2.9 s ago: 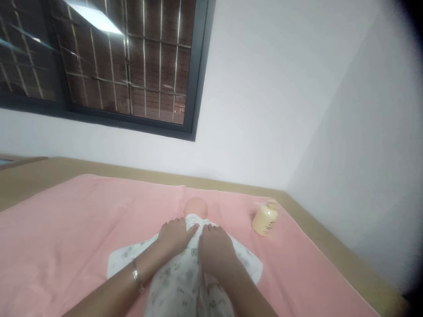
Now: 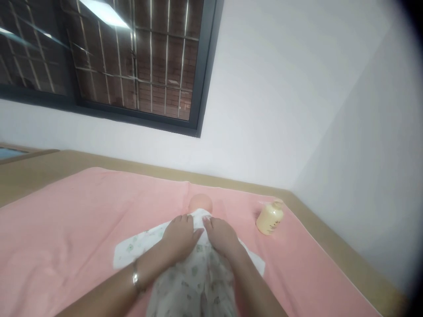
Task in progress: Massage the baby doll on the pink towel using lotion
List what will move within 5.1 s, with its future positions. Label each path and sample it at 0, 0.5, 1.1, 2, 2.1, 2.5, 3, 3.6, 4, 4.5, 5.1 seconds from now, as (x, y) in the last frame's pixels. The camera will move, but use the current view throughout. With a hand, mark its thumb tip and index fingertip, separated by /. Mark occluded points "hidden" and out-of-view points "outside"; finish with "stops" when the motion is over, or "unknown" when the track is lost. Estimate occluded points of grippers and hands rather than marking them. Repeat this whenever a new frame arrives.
right hand: (206, 216)/(208, 228) (207, 216)/(208, 227) (210, 219)/(209, 227) (206, 228)/(208, 226) (208, 229)/(208, 230) (208, 229)/(209, 231) (207, 218)/(210, 226) (207, 218)/(210, 225) (207, 218)/(210, 225) (207, 219)/(211, 226) (209, 223)/(207, 225)

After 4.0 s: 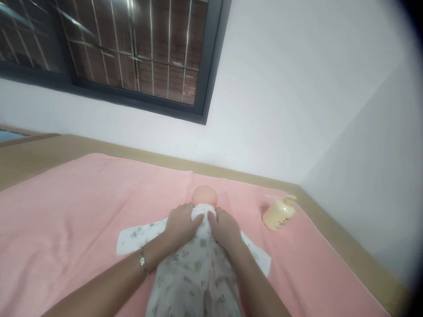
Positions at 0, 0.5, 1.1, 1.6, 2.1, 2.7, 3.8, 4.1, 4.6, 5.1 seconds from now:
left hand: (201, 213)/(194, 218) (201, 213)/(194, 217) (199, 221)/(196, 213) (200, 219)/(197, 218) (199, 218)/(196, 217) (199, 217)/(196, 215) (200, 223)/(197, 213) (199, 219)/(196, 221) (200, 226)/(197, 212) (200, 219)/(196, 220)
right hand: (212, 211)/(214, 218) (212, 212)/(215, 219) (213, 216)/(211, 217) (212, 221)/(211, 220) (213, 229)/(211, 226) (212, 224)/(211, 214) (213, 216)/(213, 212) (212, 226)/(213, 212) (214, 216)/(214, 213) (212, 225)/(214, 213)

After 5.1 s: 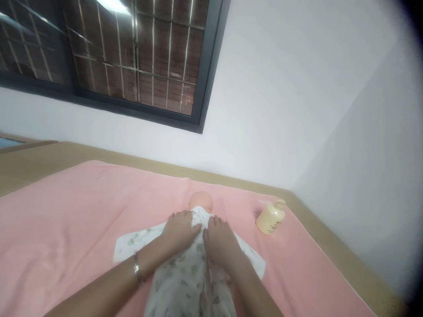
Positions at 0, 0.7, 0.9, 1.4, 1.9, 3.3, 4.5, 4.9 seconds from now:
right hand: (208, 229)/(210, 218) (207, 232)/(209, 221) (209, 228)/(210, 225) (207, 218)/(210, 224) (207, 215)/(211, 221) (212, 214)/(212, 224) (208, 217)/(210, 222) (207, 226)/(209, 222)

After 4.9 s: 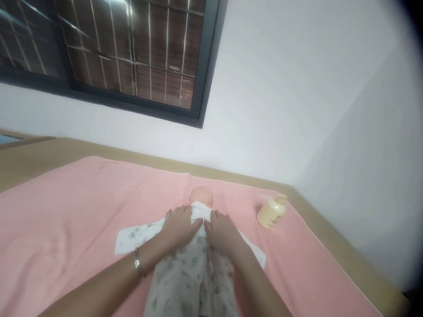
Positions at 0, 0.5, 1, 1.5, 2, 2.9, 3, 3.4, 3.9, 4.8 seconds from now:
right hand: (207, 221)/(209, 217) (209, 216)/(209, 220) (209, 217)/(211, 219) (207, 221)/(211, 216) (207, 218)/(209, 217) (208, 218)/(210, 219) (208, 213)/(210, 218) (208, 221)/(209, 222) (207, 212)/(211, 218) (207, 212)/(211, 217)

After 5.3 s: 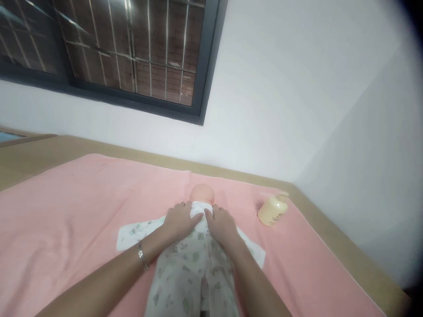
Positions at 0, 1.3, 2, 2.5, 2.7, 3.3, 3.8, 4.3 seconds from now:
left hand: (201, 213)/(194, 215) (200, 212)/(195, 211) (223, 295)/(212, 284) (221, 296)/(213, 286) (221, 292)/(212, 286) stops
right hand: (208, 209)/(212, 213) (209, 209)/(211, 216) (194, 222)/(184, 214) (198, 218)/(189, 209) stops

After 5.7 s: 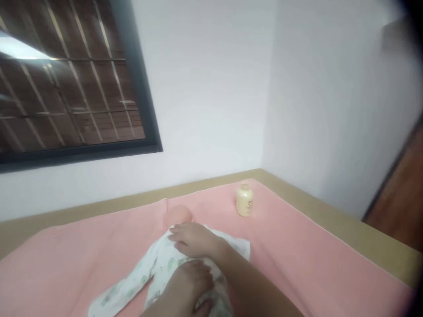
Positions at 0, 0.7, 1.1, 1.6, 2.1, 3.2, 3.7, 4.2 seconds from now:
left hand: (212, 302)/(219, 290) (219, 176)/(230, 184) (223, 177)/(234, 183) (225, 181)/(236, 185) (226, 180)/(241, 184) (157, 216)/(176, 208) (139, 214)/(166, 201) (92, 260)/(138, 222)
right hand: (177, 243)/(166, 242) (261, 185)/(255, 170) (245, 190)/(239, 180) (246, 189)/(239, 183) (246, 192)/(238, 184) (169, 246)/(158, 217) (156, 230)/(158, 197) (119, 305)/(127, 225)

